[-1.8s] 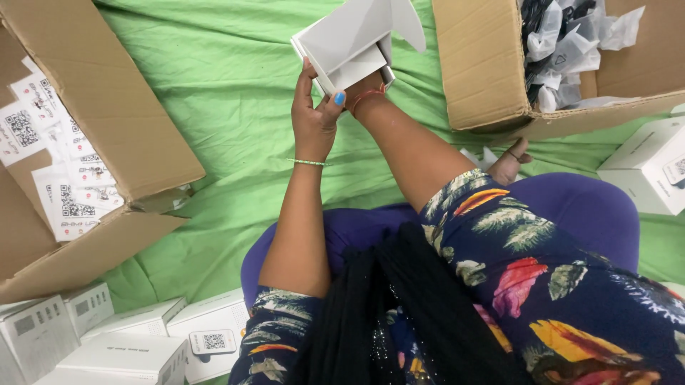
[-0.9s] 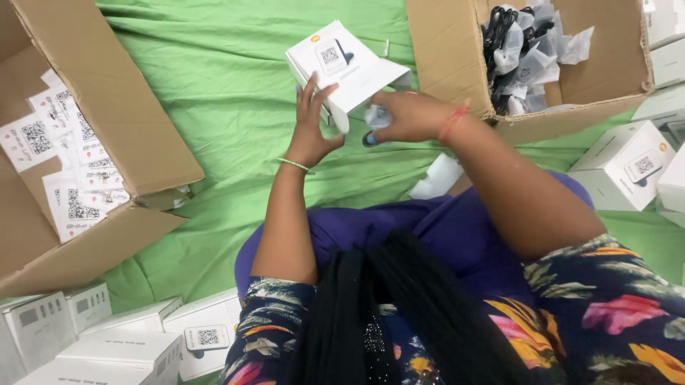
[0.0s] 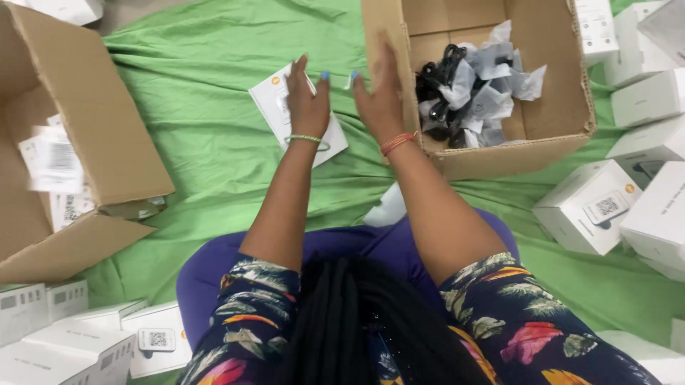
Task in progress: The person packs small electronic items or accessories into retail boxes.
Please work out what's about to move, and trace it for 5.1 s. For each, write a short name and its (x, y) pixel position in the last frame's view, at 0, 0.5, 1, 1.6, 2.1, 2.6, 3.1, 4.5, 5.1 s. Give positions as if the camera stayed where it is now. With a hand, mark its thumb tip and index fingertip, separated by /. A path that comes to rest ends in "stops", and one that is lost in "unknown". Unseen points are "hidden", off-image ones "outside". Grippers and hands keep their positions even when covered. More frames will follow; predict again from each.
white retail box with QR picture: (291, 112) (289, 114) (272, 112) (271, 114) (273, 117) (275, 119) (281, 130) hidden outside
left hand: (325, 77)/(302, 57) (303, 160)/(280, 130) (255, 112)/(265, 113) (257, 106)/(259, 107) (258, 112)/(257, 109) (260, 118)/(262, 112) (286, 131)/(284, 130) (555, 68)/(532, 27) outside
right hand: (356, 76)/(382, 29) (351, 151)/(332, 106) (323, 111)/(323, 91) (330, 93)/(327, 107) (328, 92)/(325, 98) (329, 99)/(327, 96) (318, 143)/(310, 117) (629, 85)/(670, 58) outside

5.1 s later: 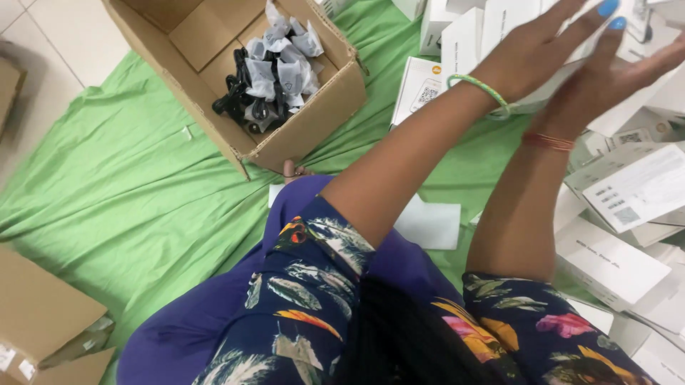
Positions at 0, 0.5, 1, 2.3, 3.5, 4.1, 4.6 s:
white retail box with QR picture: hidden hidden hidden (150, 163) (123, 175) (133, 172) (160, 163)
left hand: (591, 23)/outside (98, 192)/(82, 170) unknown
right hand: (609, 33)/(677, 27) (104, 201)/(66, 179) outside (165, 141)/(176, 145) (173, 194)/(144, 187) (169, 179)/(143, 173) (181, 178)/(178, 165)

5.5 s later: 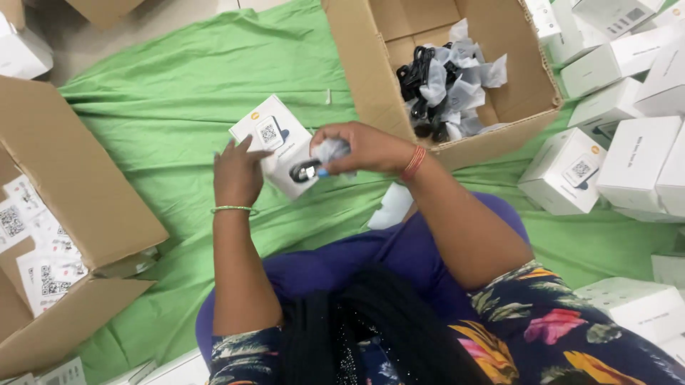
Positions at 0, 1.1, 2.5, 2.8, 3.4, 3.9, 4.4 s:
white retail box with QR picture: (276, 144) (276, 147) (268, 151) (271, 151) (275, 147) outside outside
left hand: (256, 160)/(271, 146) (281, 180)/(250, 157) (233, 158)/(232, 160) (227, 158)/(229, 153) (247, 140)/(244, 140) outside outside
right hand: (326, 169)/(316, 150) (308, 164)/(291, 137) (293, 143)/(297, 120) (299, 158)/(283, 109) (290, 129)/(294, 118) outside outside

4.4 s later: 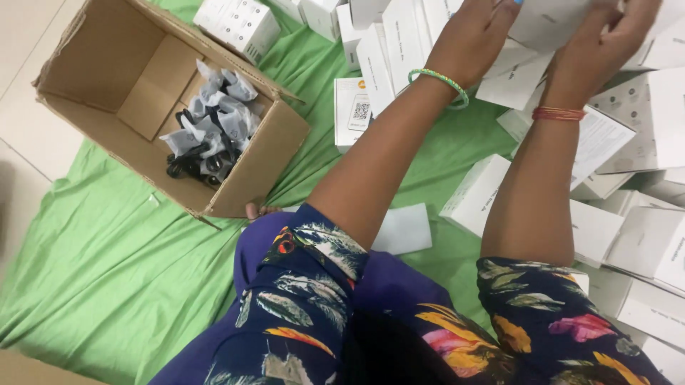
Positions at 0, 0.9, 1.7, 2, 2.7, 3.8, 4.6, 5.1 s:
white retail box with QR picture: outside outside outside outside (209, 250) (185, 242) (185, 242) (175, 245)
left hand: (509, 1)/(500, 3) outside outside outside (221, 280)/(188, 276) (175, 276)/(168, 276) (184, 268)/(174, 263) (205, 280)/(157, 267)
right hand: outside outside outside outside (207, 276)/(227, 281) (191, 246)/(207, 243) (179, 244)/(222, 222) (187, 217)/(192, 220)

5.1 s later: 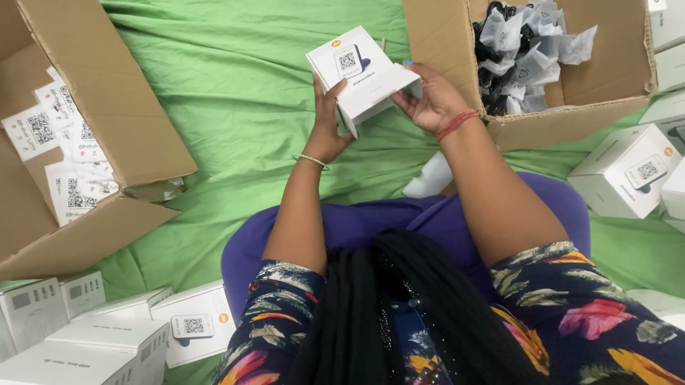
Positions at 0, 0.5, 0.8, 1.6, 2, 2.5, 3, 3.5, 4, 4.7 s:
white retail box with QR picture: (359, 75) (358, 78) (350, 76) (363, 68) (362, 69) (361, 67) (382, 74) (413, 88) (413, 88) (373, 103)
black cable in plastic wrap: hidden hidden hidden hidden hidden hidden (402, 124) (465, 21) (547, 36) hidden
left hand: (357, 131)/(345, 79) (324, 87)/(323, 73) (313, 74)/(312, 63) (332, 85)/(326, 62) (332, 83)/(326, 60) (330, 81)/(324, 60) (346, 116)/(343, 66) (412, 49)/(414, 28) (411, 87)/(403, 59) (351, 132)/(325, 100)
right hand: (408, 65)/(398, 71) (425, 74)/(402, 76) (375, 115)/(367, 117) (351, 100)/(350, 79) (335, 95)/(343, 74) (342, 91)/(346, 77) (416, 133)/(395, 101) (461, 27)/(459, 19) (478, 32)/outside (398, 139)/(386, 90)

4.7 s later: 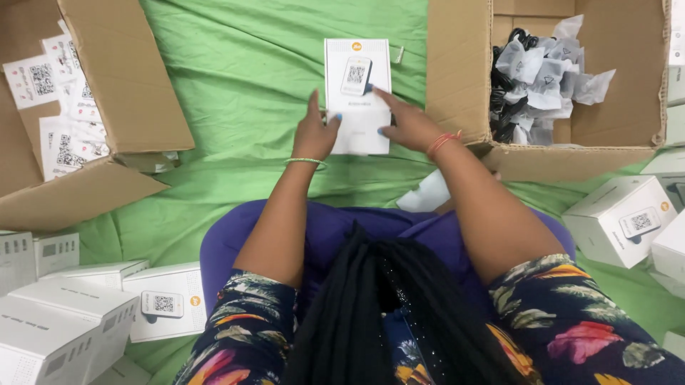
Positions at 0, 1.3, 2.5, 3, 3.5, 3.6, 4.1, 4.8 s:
white retail box with QR picture: (358, 96) (362, 77) outside hidden hidden hidden hidden hidden
white retail box with QR picture: (45, 342) (45, 342) (45, 342) (45, 342) (45, 342) (45, 342) (45, 342) (17, 354)
left hand: (338, 125)/(316, 90) (335, 91)/(322, 74) (670, 48)/(651, 4) unknown
right hand: (383, 139)/(377, 88) (383, 101)/(388, 53) outside unknown

